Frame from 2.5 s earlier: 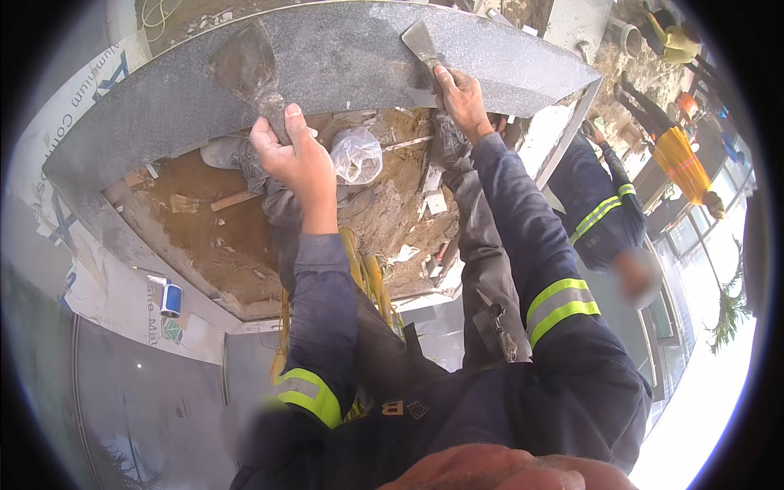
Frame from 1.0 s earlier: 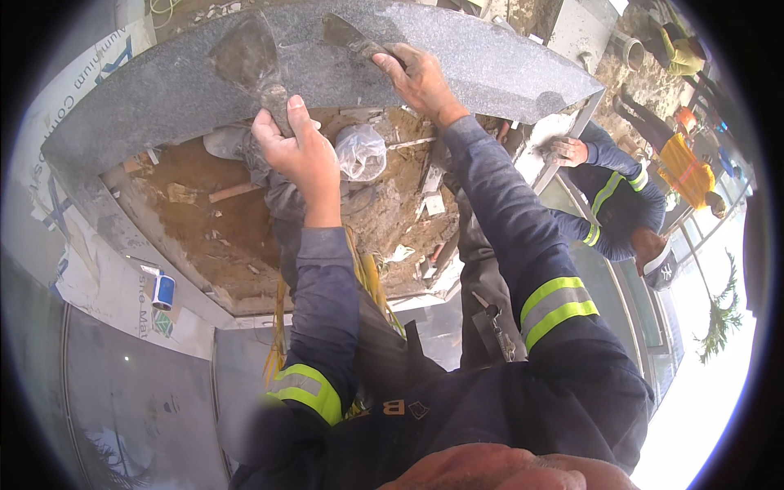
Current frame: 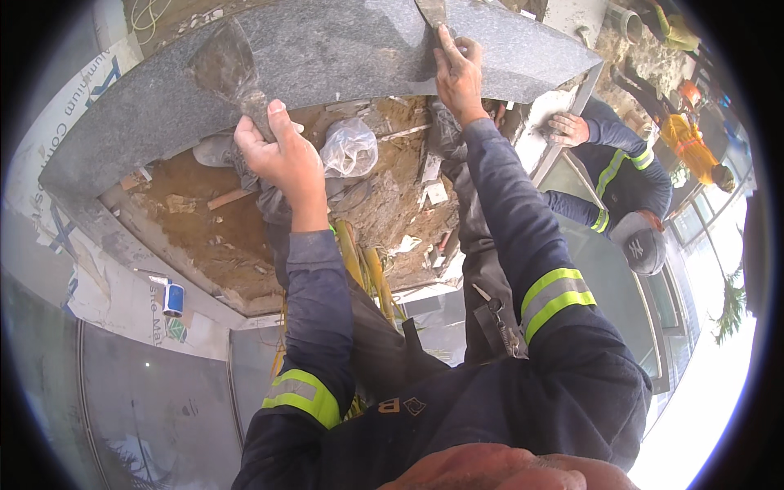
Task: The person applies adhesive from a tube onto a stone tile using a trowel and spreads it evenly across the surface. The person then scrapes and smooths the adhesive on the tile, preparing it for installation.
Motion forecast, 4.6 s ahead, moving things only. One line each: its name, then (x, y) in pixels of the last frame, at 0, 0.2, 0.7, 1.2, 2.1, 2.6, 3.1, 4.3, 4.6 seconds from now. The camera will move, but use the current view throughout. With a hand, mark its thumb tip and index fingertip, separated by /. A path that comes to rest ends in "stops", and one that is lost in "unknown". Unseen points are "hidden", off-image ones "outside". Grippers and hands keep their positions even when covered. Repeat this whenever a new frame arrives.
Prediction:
wide putty knife: (238, 78) (236, 84) (234, 84) (225, 84) (222, 87) (214, 89) (224, 85) (244, 81) (242, 80)
narrow putty knife: (436, 20) (432, 34) (421, 35) (404, 13) outside outside (467, 22) (447, 26) (435, 28)
left hand: (272, 107)/(256, 111) (271, 109)/(253, 114) (269, 107)/(251, 112) (264, 107)/(247, 113) (258, 109)/(242, 117) (250, 109)/(233, 117) (260, 107)/(245, 113) (279, 108)/(260, 114) (278, 107)/(259, 113)
right hand: (435, 53)/(437, 30) (438, 62)/(436, 39) (431, 63)/(428, 38) (409, 53)/(407, 26) outside outside (481, 43)/(483, 29) (449, 57)/(451, 32) (439, 57)/(442, 33)

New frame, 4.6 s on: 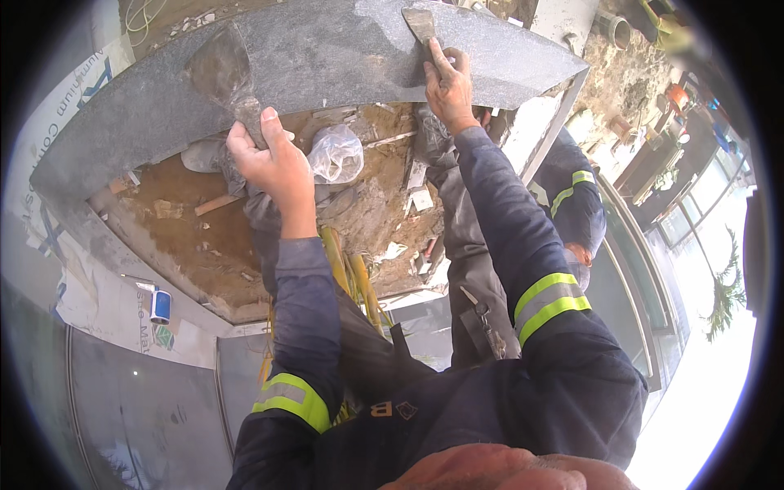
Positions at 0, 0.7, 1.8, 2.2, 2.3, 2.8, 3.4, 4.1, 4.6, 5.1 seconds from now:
wide putty knife: (233, 83) (227, 85) (164, 132) (152, 140) (160, 128) (294, 39) (226, 84) (159, 325) (258, 349) (228, 364)
narrow putty knife: (425, 36) (402, 33) (281, 25) (248, 77) (282, 54) outside (285, 96) (139, 321) (130, 362) (61, 358)
left hand: (267, 111)/(248, 117) (261, 111)/(243, 116) (194, 142)/(193, 144) (182, 152)/(185, 149) (188, 146)/(194, 140) (291, 103)/(310, 89) (242, 145)/(284, 112) (178, 334)/(178, 328) (260, 350)/(271, 348) (225, 372)/(232, 365)
right hand: (428, 65)/(431, 40) (403, 67)/(406, 42) (295, 27)/(299, 22) (265, 80)/(267, 67) (303, 64)/(301, 52) (344, 24)/outside (319, 180)/(344, 73) (123, 329)/(139, 321) (130, 368)/(123, 358) (66, 368)/(62, 348)

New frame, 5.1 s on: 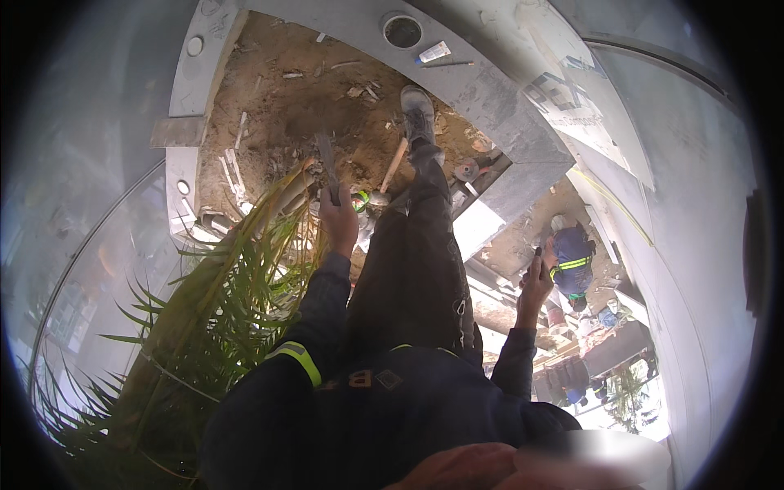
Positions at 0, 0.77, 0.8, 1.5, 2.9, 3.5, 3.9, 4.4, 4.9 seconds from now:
wide putty knife: (328, 165) (281, 133) (282, 129) (291, 124) (379, 46) (396, 19) (432, 23) (439, 23) (404, 46)
narrow putty knife: (538, 255) (425, 57) (426, 58) (395, 46) (425, 35) (503, 23) (456, 47) (454, 78) (463, 75)
left hand: (344, 187)/(341, 193) (290, 143)/(293, 154) (293, 140)/(295, 151) (300, 136)/(300, 149) (361, 72)/(347, 59) (375, 48)/(361, 39) (416, 46)/(421, 62) (410, 42)/(424, 68) (398, 78)/(404, 86)
right hand: (535, 260)/(532, 253) (428, 61)/(433, 65) (426, 61)/(430, 65) (393, 55)/(390, 66) (451, 53)/(439, 31) (514, 49)/(510, 31) (468, 66)/(464, 53) (489, 80)/(459, 87) (470, 93)/(450, 98)

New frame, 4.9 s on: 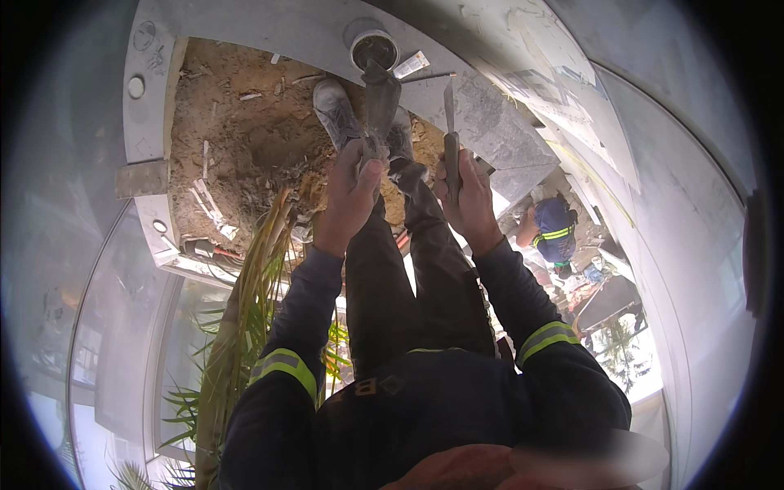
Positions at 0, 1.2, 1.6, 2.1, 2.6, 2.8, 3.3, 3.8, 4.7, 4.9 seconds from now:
wide putty knife: (380, 104) (375, 182) (508, 292) (547, 393) (546, 399) (537, 401) (560, 404) (584, 410) (563, 417) (561, 421)
narrow putty knife: (451, 132) hidden hidden hidden hidden hidden hidden hidden (577, 410) (574, 415)
small white tube: (412, 65) (466, 180) (537, 388) (523, 427) (514, 429) (505, 415) (531, 444) (558, 458) outside (551, 484)
blue tube cap: hidden (448, 187) (478, 326) (506, 382) (515, 388) (512, 381) (539, 397) (564, 408) (548, 417) (545, 419)
left hand: (377, 158)/(383, 154) (387, 223)/(376, 210) (470, 343)/(467, 323) (509, 412)/(514, 401) (514, 414)/(519, 407) (511, 414)/(517, 406) (539, 417)/(543, 409) (565, 421)/(568, 414) (551, 426)/(562, 408) (546, 432)/(555, 416)
right hand: (459, 157)/(436, 163) (473, 158)/(475, 152) (529, 326)/(525, 298) (521, 410)/(530, 380) (508, 425)/(515, 415) (507, 410)/(507, 406) (528, 426)/(531, 417) (544, 434)/(553, 426) (549, 458)/(549, 458) (537, 453)/(541, 446)

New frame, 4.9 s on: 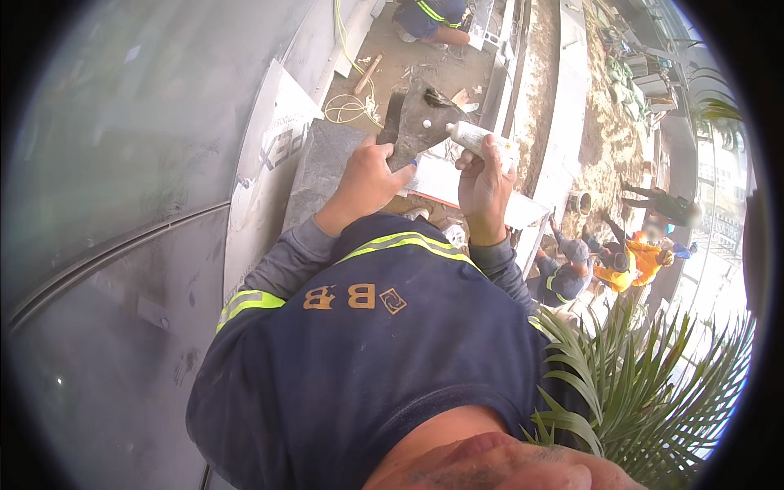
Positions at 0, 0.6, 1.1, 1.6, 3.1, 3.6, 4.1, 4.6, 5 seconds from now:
wide putty knife: (420, 122) (429, 128) (431, 126) (448, 118) (469, 170) (462, 168) (467, 171) (460, 170) (458, 163)
small white tube: (479, 142) (476, 152) (497, 159) (478, 178) (470, 221) (466, 221) (463, 218) stops
blue tube cap: (414, 163) (421, 167) (422, 163) (443, 165) (448, 202) (445, 203) (444, 207) (441, 207) (443, 201)
left hand: (414, 171)/(396, 159) (418, 175)/(400, 158) (420, 168)/(404, 155) (445, 170)/(444, 164) (441, 208)/(435, 185) (438, 212)/(435, 199) stops
right hand: (492, 139)/(479, 133) (472, 149)/(468, 143) (488, 157)/(487, 156) (489, 175)/(483, 167) (469, 210)/(457, 206) (457, 221)/(461, 210) (457, 229)/(457, 206) (453, 234)/(451, 209) (460, 219)/(456, 200)

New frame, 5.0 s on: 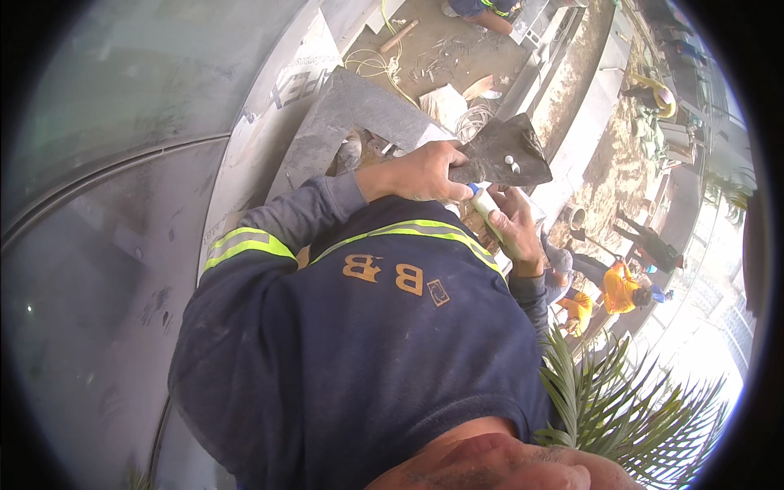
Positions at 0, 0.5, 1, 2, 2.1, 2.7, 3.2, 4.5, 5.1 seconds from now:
wide putty knife: (499, 156) (495, 149) (494, 143) (487, 130) (486, 130) (420, 124) (326, 133) (438, 133) (441, 97)
narrow putty knife: hidden hidden hidden hidden hidden hidden hidden (423, 160) (488, 151)
small white tube: (488, 209) (485, 208) (478, 193) (486, 194) (484, 192) (444, 180) (361, 159) (407, 118) hidden
blue tube cap: (473, 189) (467, 185) (466, 179) (469, 173) (467, 173) (430, 163) (355, 152) (403, 109) hidden
left hand: (465, 198)/(464, 182) (459, 189)/(460, 177) (462, 184)/(463, 174) (462, 178)/(462, 165) (463, 179)/(461, 165) (408, 165)/(405, 160) (342, 160)/(338, 157) (432, 158)/(431, 158) (435, 115)/(431, 118)
right hand: (488, 213)/(484, 190) (497, 193)/(476, 198) (479, 201)/(479, 190) (469, 206)/(490, 175) (468, 203)/(488, 175) (438, 193)/(446, 174) (357, 164)/(363, 163) (426, 151)/(423, 145) (478, 158)/(480, 150)

